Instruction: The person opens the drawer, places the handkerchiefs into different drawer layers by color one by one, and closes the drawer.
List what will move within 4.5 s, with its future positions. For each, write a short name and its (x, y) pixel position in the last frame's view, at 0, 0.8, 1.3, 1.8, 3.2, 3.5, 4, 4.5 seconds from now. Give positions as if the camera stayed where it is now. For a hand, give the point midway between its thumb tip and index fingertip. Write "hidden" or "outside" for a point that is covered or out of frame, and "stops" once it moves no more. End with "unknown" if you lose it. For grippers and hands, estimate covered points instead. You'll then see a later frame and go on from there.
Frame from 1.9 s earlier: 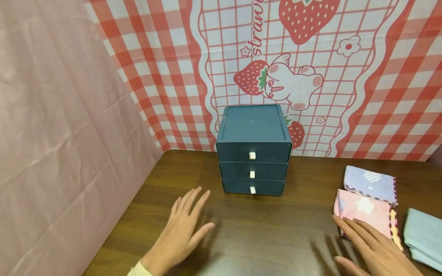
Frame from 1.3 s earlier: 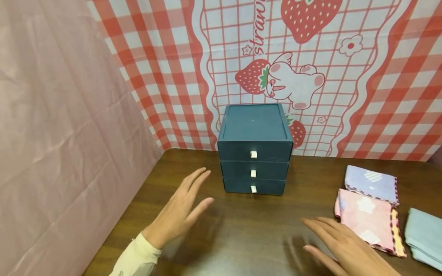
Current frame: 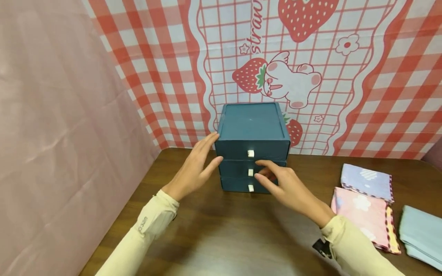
teal drawer with white handle: (252, 150) (253, 150) (252, 150) (252, 152) (254, 160) (253, 163) (254, 167) (254, 174)
left hand: (225, 146) (224, 135) stops
right hand: (259, 170) (252, 156) (251, 157) (252, 160) (254, 174) (253, 178) (254, 186) (254, 197)

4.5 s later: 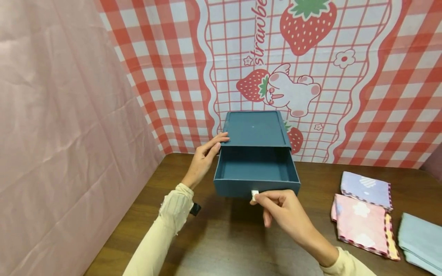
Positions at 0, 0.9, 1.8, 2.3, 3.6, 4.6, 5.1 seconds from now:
teal drawer with white handle: (257, 177) (256, 186) stops
right hand: (257, 199) (254, 216) (264, 241) (284, 237) (329, 197) (347, 199) (353, 202)

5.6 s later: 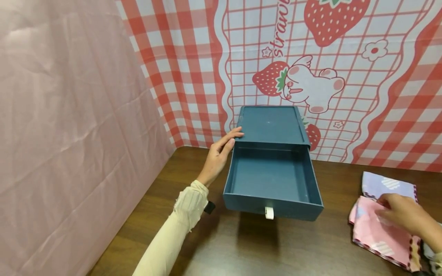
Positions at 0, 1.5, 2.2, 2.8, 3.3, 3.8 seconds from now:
pink handkerchief: hidden (374, 224) (376, 219) (375, 212) (378, 200) (382, 184)

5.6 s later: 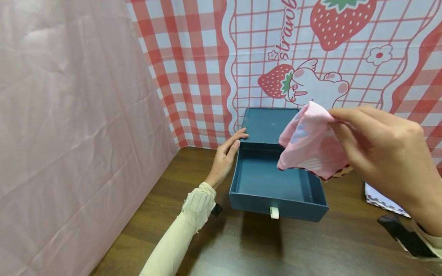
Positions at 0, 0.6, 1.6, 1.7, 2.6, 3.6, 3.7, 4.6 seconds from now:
pink handkerchief: (316, 143) (286, 158) (279, 176) (279, 176) (277, 179) (274, 180) (274, 180) (279, 175)
right hand: (340, 128) (296, 140) (275, 156) (273, 156) (271, 160) (273, 177) (273, 176) (288, 212)

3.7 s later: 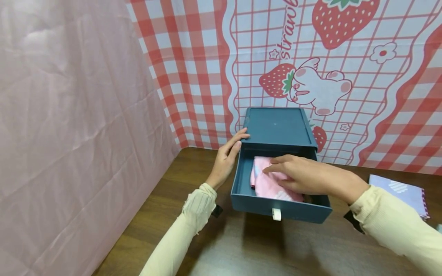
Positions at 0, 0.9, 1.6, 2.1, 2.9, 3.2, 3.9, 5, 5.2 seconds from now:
teal drawer with white handle: (279, 203) (279, 203) (279, 203) (279, 202) (281, 197) (280, 193) (280, 189) (279, 163) (279, 160)
right hand: (274, 176) (291, 214) (288, 241) (276, 222) (279, 216) (278, 212) (279, 206) (276, 175) (276, 171)

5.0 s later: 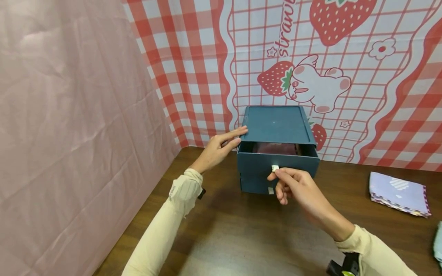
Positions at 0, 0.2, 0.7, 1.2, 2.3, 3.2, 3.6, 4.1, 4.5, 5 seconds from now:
teal drawer with white handle: (278, 161) (277, 159) (277, 155) stops
teal drawer with white handle: (262, 177) (262, 177) (262, 177) (262, 177) (275, 171) (274, 170) (274, 171) (274, 173) (274, 175) (275, 178)
left hand: (247, 137) (247, 137) (248, 136) (248, 138) (249, 145) stops
right hand: (275, 174) (275, 170) (275, 163) (274, 160) (275, 179) (273, 180) (273, 181) (273, 183) (274, 185) (274, 191)

